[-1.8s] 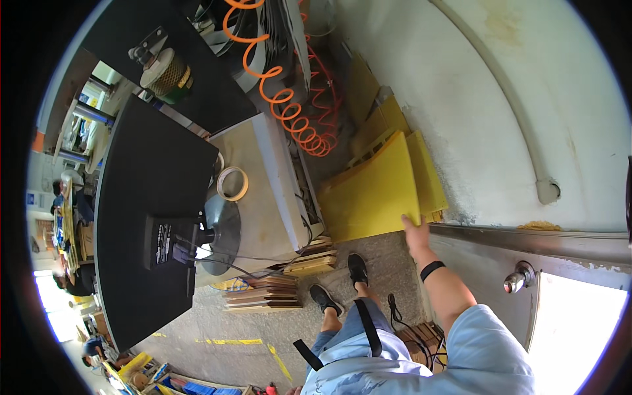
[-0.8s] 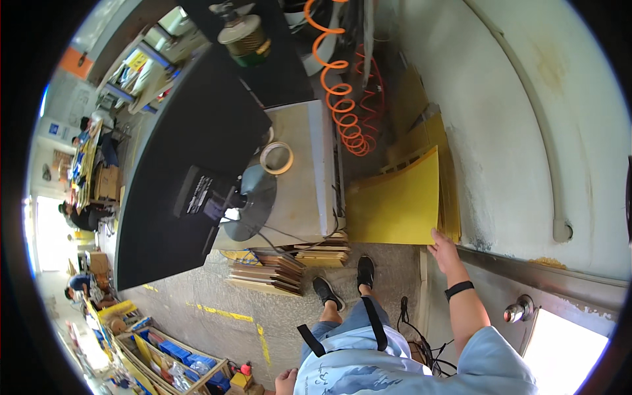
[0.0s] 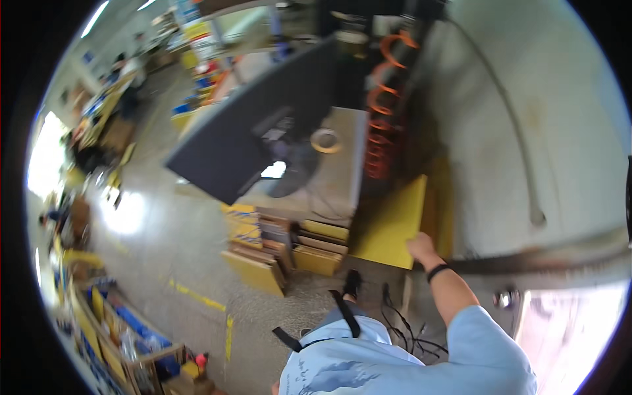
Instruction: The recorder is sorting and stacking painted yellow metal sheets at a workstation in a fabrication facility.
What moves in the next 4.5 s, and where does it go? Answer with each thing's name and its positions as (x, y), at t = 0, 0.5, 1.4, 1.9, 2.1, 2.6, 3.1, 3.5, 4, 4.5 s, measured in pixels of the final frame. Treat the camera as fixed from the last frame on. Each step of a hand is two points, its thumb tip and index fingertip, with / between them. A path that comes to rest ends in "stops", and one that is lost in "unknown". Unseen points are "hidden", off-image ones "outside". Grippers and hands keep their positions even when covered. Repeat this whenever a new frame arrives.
large pale yellow sheet: (393, 229) (372, 272) (230, 321) (150, 287) (133, 282) (114, 288) (115, 303) (120, 320) (132, 327) (131, 328)
left hand: (284, 376)/(285, 375) (251, 378)/(256, 378) (264, 386)/(269, 383) (195, 358)/(200, 359) (188, 353)/(193, 353) (129, 312)/(130, 313) (122, 304)/(126, 311) (130, 332)/(134, 334) (138, 343)/(143, 347) (133, 343)/(139, 346)
right hand: (408, 240)/(409, 240) (392, 295)/(394, 291) (258, 327)/(262, 323) (153, 279)/(158, 275) (132, 273)/(136, 270) (113, 282)/(116, 279) (116, 308)/(120, 305) (117, 328)/(123, 326) (125, 276)/(129, 274) (128, 266)/(131, 265)

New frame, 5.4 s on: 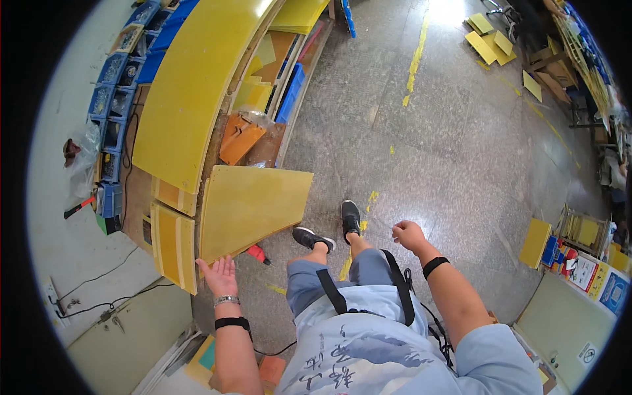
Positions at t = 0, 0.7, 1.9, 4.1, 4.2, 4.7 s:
large pale yellow sheet: (251, 204) (255, 203) (244, 214) (475, 262) (513, 214) (541, 184)
left hand: (195, 260)/(218, 260) (203, 254)/(224, 251) (227, 252)/(232, 247) (464, 212)/(454, 199) (497, 174)/(489, 168) (523, 141)/(516, 141)
right hand: (393, 228)/(394, 230) (392, 224)/(393, 225) (306, 200)/(314, 188) (485, 182)/(486, 169) (515, 147)/(516, 129) (532, 122)/(534, 107)

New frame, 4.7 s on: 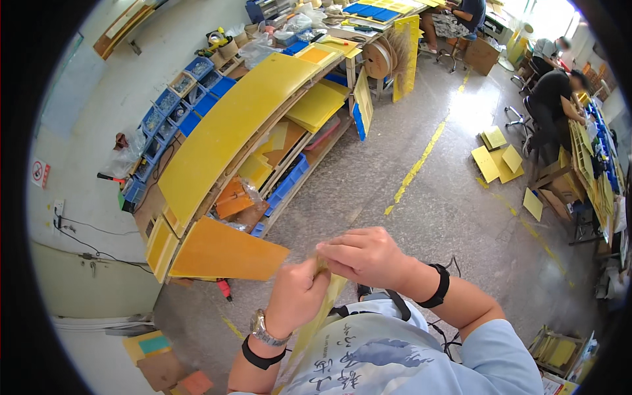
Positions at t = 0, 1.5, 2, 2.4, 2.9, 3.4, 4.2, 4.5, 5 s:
large pale yellow sheet: (321, 304) (327, 312) (329, 319) (329, 322) (326, 322) (323, 321) (322, 314) (329, 313) (333, 315)
left hand: (326, 272)/(324, 271) (327, 286)/(330, 281) (331, 293)/(334, 286) (330, 295)/(336, 288) (330, 289)/(331, 286) (326, 290)/(330, 284) (323, 285)/(328, 283) (331, 287)/(337, 281) (334, 289)/(340, 284)
right hand: (328, 261)/(326, 251) (329, 273)/(330, 268) (329, 284)/(335, 277) (333, 281)/(334, 277) (329, 284)/(339, 280) (327, 277)/(330, 272) (323, 275)/(319, 267) (331, 274)/(327, 267) (337, 272)/(331, 266)

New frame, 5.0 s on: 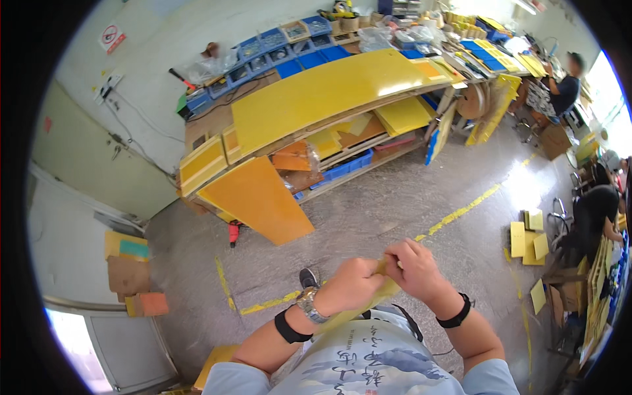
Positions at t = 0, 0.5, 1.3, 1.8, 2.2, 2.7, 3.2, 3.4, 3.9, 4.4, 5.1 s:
large pale yellow sheet: (367, 300) (369, 282) (378, 260) (368, 278) (348, 275) (454, 184) (438, 182) (436, 202) (430, 182) (426, 187) (321, 278)
left hand: (381, 276)/(386, 274) (373, 271)/(375, 269) (361, 275)/(371, 261) (359, 283)/(362, 279) (360, 278)/(366, 276) (344, 252)/(336, 229) (290, 205)/(313, 197) (284, 209)/(298, 200) (242, 215)/(260, 198) (286, 241)/(300, 246) (273, 283)/(295, 287)
right hand: (390, 262)/(389, 254) (410, 254)/(409, 255) (401, 273)/(397, 274) (397, 282)/(406, 283) (389, 290)/(391, 277) (496, 231)/(491, 226) (539, 253)/(537, 240) (529, 256)/(526, 246) (526, 252)/(521, 239) (534, 256)/(530, 239) (357, 277)/(343, 273)

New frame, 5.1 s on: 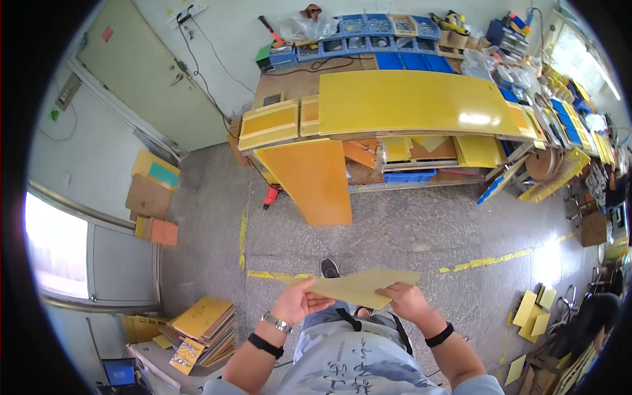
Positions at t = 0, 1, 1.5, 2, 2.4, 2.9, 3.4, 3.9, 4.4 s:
large pale yellow sheet: (357, 287) (292, 231) (303, 222) (335, 240) (331, 226) (336, 239) (337, 235) hidden hidden
dark orange sheet: (314, 178) (264, 157) (246, 143) (253, 181) (241, 184) (232, 193) (234, 188) (221, 192) hidden
thin translucent orange sheet: hidden hidden hidden (297, 167) (300, 167) (298, 168) (298, 169) (290, 219) (291, 229)
left hand: (309, 275)/(328, 285) (284, 242)/(291, 239) (293, 227)/(305, 229) (294, 239)/(303, 241) (293, 241)/(303, 241) (303, 245)/(312, 244) (303, 243)/(312, 242) (296, 236)/(311, 239) (302, 244)/(310, 243)
right hand: (390, 298)/(379, 290) (344, 161)/(360, 145) (340, 192)/(343, 189) (336, 229)/(334, 223) (338, 153)/(351, 154) (340, 150)/(352, 155) (347, 157)/(352, 156) (339, 232)/(339, 231) (341, 225)/(340, 217)

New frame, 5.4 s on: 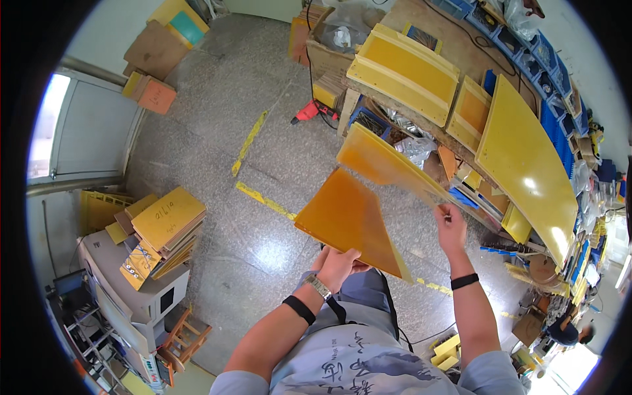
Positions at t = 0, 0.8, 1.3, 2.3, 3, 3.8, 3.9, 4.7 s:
thin translucent orange sheet: (348, 220) (343, 254) (338, 239) (320, 235) (268, 220) (264, 229) (262, 230) (305, 219)
yellow sheet with orange face: (390, 164) (356, 196) (375, 168) (375, 168) (367, 166) (367, 176) (368, 180) (448, 246)
left hand: (359, 249)/(366, 246) (345, 256)/(350, 254) (334, 265)/(340, 264) (297, 270)/(297, 266) (210, 252)/(210, 253) (218, 263)/(219, 259) (219, 267)/(221, 263) (296, 229)/(298, 223)
right hand: (438, 211)/(442, 209) (385, 258)/(382, 254) (374, 241)/(376, 242) (382, 245)/(382, 245) (372, 187)/(381, 193) (362, 209)/(359, 206) (360, 217)/(357, 214) (417, 255)/(405, 247)

